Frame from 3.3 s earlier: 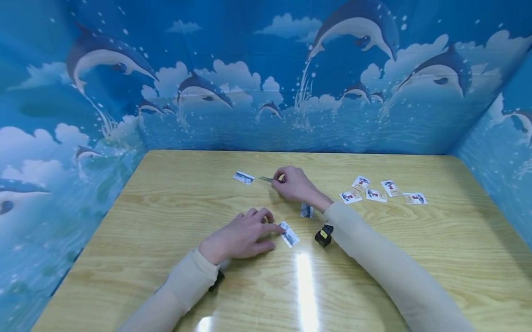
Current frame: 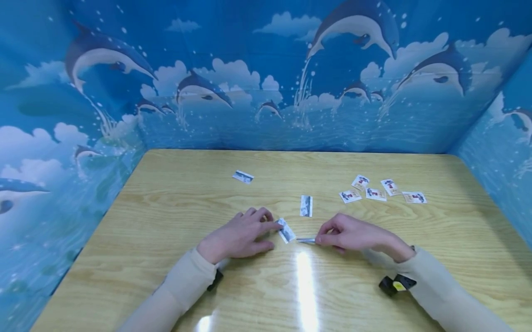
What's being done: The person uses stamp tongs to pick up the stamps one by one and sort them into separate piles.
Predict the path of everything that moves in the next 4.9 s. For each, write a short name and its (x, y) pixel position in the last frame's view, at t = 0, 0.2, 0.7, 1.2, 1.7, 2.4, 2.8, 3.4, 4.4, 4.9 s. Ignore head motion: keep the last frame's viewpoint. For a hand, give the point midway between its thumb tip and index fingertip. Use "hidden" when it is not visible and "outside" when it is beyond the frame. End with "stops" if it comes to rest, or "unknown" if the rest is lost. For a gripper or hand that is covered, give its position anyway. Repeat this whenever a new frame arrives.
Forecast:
metal stamp tongs: (311, 241) (307, 241) (304, 236) (304, 225) (301, 229) (307, 217) (317, 197) (325, 186) (303, 179) (290, 175)
blue and white stamp: (285, 231) (285, 230) (285, 230) (288, 232) (287, 232) (291, 219) (300, 196) (308, 182) (288, 177) (276, 176)
left hand: (277, 236) (277, 236) (277, 236) (278, 237) (278, 237) (275, 233) (283, 226) (302, 223) (296, 229) (296, 229)
right hand: (316, 244) (313, 245) (309, 238) (307, 229) (305, 232) (310, 219) (320, 201) (327, 190) (306, 182) (293, 176)

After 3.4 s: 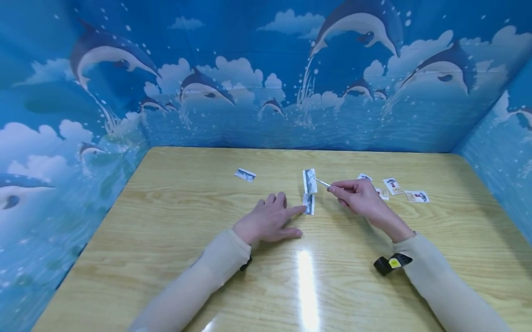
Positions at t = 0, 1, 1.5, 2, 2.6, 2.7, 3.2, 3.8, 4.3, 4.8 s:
metal stamp tongs: (327, 184) (305, 177) (293, 173) (283, 173) (281, 174) (281, 174) (287, 171) (319, 194) (325, 211) (322, 216)
blue and white stamp: (310, 181) (290, 175) (278, 174) (270, 175) stops
right hand: (329, 188) (308, 180) (295, 175) (286, 173) (282, 175) (282, 175) (289, 174) (322, 198) (331, 215) (328, 219)

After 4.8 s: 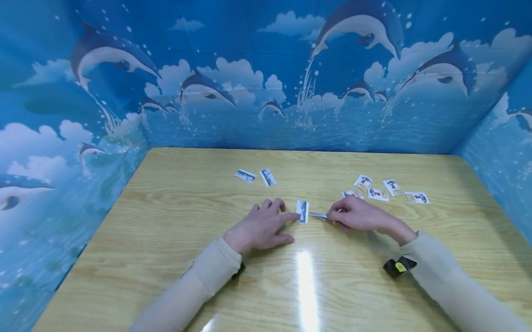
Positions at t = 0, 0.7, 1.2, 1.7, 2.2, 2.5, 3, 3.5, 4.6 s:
metal stamp tongs: (322, 217) (317, 217) (318, 213) (314, 203) (303, 195) (298, 188) (296, 185) (300, 185) (339, 217)
blue and white stamp: (303, 211) (302, 211) (303, 207) (299, 196) (291, 189) (286, 183) stops
left hand: (297, 227) (296, 228) (293, 226) (275, 212) (255, 205) (242, 201) (226, 198) (223, 199) unknown
right hand: (328, 220) (322, 220) (322, 216) (317, 206) (307, 197) (302, 191) (300, 188) (303, 187) (332, 208)

